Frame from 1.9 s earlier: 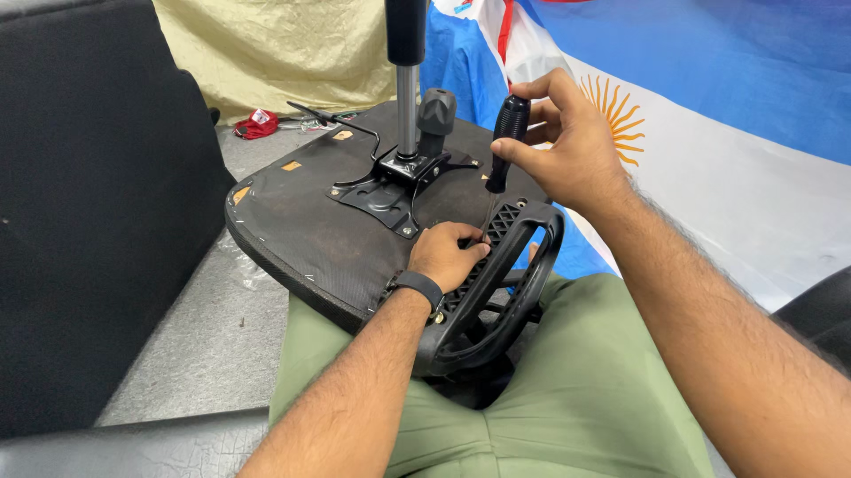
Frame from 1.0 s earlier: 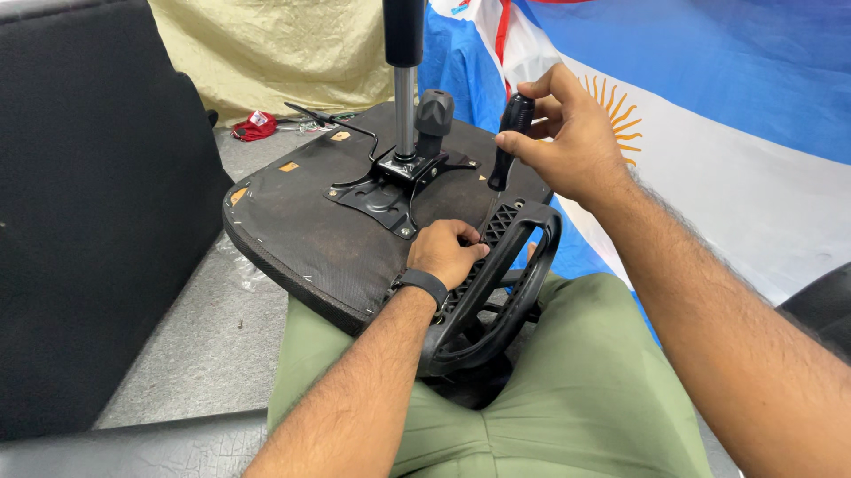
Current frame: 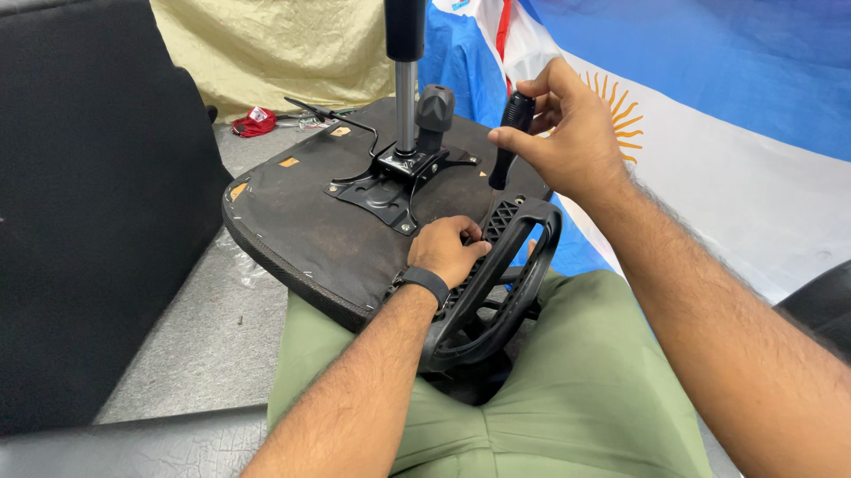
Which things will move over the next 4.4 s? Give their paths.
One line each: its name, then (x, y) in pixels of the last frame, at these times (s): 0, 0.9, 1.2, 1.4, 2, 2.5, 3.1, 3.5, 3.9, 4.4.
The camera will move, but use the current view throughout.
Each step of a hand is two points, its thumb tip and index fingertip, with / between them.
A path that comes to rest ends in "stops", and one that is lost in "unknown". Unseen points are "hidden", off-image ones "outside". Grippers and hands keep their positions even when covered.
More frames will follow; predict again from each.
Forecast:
right hand: (492, 135)/(525, 96) (500, 130)/(528, 92) (495, 141)/(534, 107) (500, 129)/(527, 94) (494, 140)/(530, 104) (497, 138)/(529, 100) (498, 140)/(539, 108) (501, 139)/(543, 113) (499, 137)/(538, 112) (503, 130)/(528, 108)

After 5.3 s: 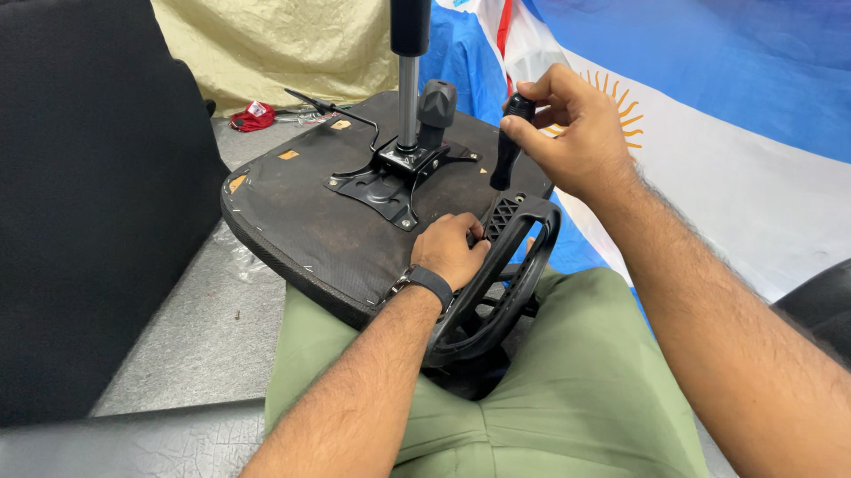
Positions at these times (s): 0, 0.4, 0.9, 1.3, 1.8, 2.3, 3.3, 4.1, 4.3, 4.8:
right hand: (508, 126)/(533, 103) (511, 134)/(533, 106) (499, 134)/(540, 111) (501, 132)/(544, 114) (503, 124)/(538, 112) (503, 125)/(534, 110) (504, 130)/(539, 114) stops

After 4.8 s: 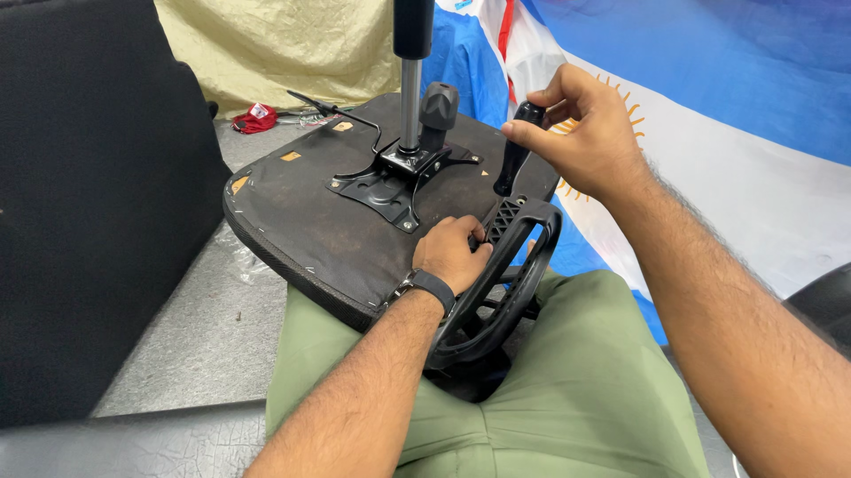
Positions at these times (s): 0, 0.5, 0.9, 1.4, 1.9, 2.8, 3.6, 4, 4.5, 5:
right hand: (512, 134)/(547, 116) (513, 131)/(536, 113) (505, 131)/(533, 119) (508, 135)/(548, 121) (513, 136)/(538, 119) (518, 136)/(544, 120) (515, 137)/(552, 119) (497, 143)/(541, 127) (502, 146)/(545, 127) (507, 148)/(544, 130)

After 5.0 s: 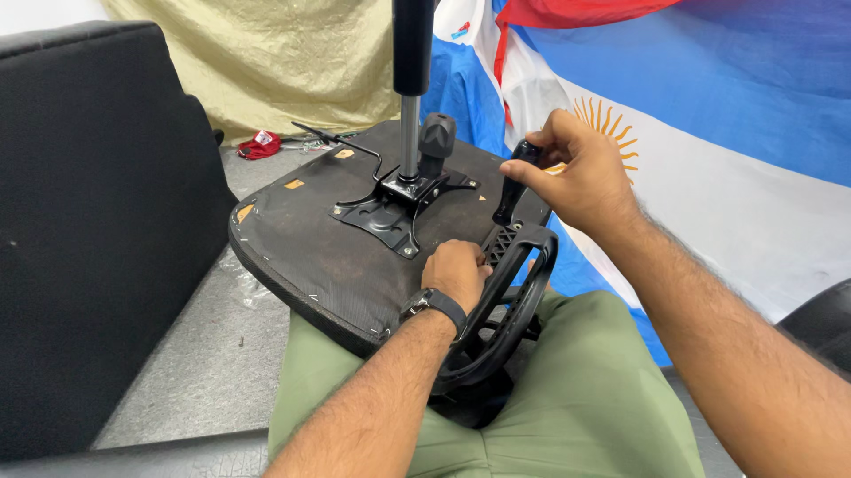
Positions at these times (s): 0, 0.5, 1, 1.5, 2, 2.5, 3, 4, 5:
black-handled screwdriver: (513, 187) (509, 186) (508, 185) (513, 187) (510, 188) (503, 183) (496, 178) (488, 179) (517, 174)
black office chair seat with armrest and base: (394, 228) (394, 228) (394, 228) (394, 228) (394, 228) (394, 228) (400, 226) (417, 230) (404, 226)
left hand: (488, 269)/(480, 266) (487, 269)/(479, 265) (486, 268)/(474, 268) (485, 270)/(479, 268) (501, 246)/(492, 236) (524, 196)/(505, 163) (514, 189)/(500, 155) (502, 188)/(487, 159) (513, 123)/(520, 166)
right hand: (506, 173)/(540, 156) (510, 172)/(532, 151) (508, 175)/(531, 148) (515, 177)/(537, 148) (506, 181)/(532, 148) (532, 173)/(529, 144) (491, 253)/(479, 269) (500, 261)/(490, 279) (487, 276)/(479, 283)

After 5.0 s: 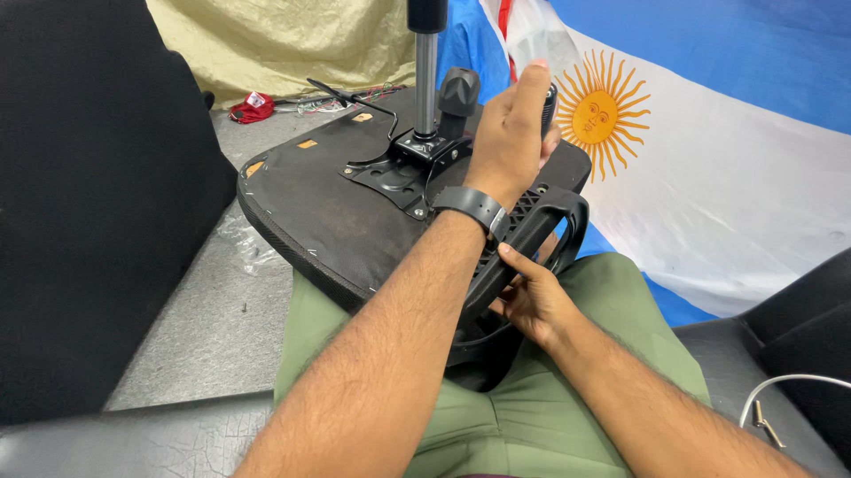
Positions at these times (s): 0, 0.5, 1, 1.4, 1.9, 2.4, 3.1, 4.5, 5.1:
black-handled screwdriver: (543, 126) (531, 109) (526, 97) (514, 103) (517, 111) (520, 119) (538, 143) (523, 124) (537, 139)
left hand: (541, 59)/(546, 116) (523, 50)/(544, 93) (518, 36)/(540, 70) (537, 49)/(538, 86) (547, 24)/(555, 70) (560, 95)/(535, 103) (547, 174)/(536, 140) (501, 304)/(487, 223) (494, 309)/(498, 236)
right hand: (501, 248)/(490, 255) (499, 249)/(489, 257) (499, 246)/(490, 254) (499, 247)/(490, 257) (499, 248)/(488, 257) (505, 248)/(539, 239) (529, 155)/(567, 65) (518, 135)/(531, 42) (523, 148)/(560, 74)

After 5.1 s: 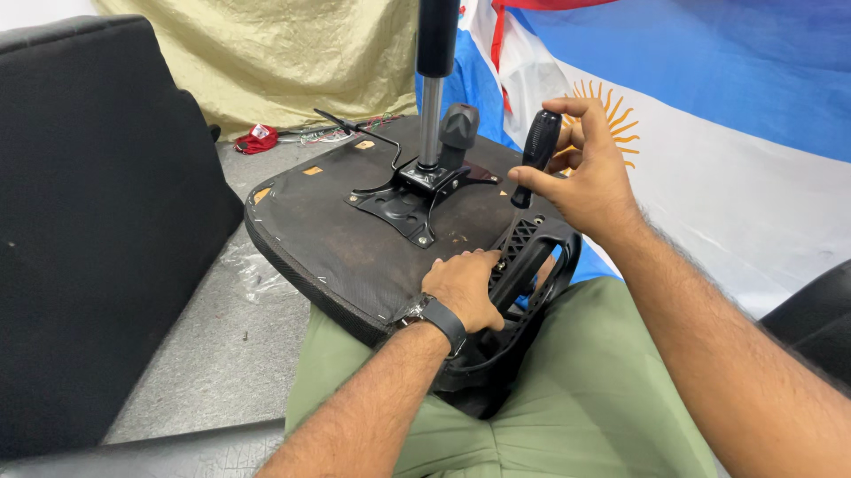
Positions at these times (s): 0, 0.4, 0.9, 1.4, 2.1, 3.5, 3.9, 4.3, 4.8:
black-handled screwdriver: (531, 169) (531, 161) (537, 169) (538, 168) (585, 246) hidden hidden hidden hidden
black office chair seat with armrest and base: (410, 218) (415, 217) (414, 219) (413, 219) (417, 219) (428, 227) (429, 222) (425, 228) (429, 232)
left hand: (496, 328)/(498, 258) (499, 319)/(500, 250) (495, 323)/(495, 257) (496, 324)/(495, 256) (487, 318)/(490, 251) (336, 197)/(318, 219) (318, 198)/(286, 212) (314, 207)/(279, 223) (426, 220)/(407, 192)
right hand: (518, 177)/(550, 111) (528, 164)/(546, 102) (530, 153)/(565, 117) (539, 153)/(571, 117) (583, 196)/(573, 188) (548, 221)/(533, 231) (552, 219)/(536, 227) (543, 220)/(524, 230) (547, 232)/(529, 239)

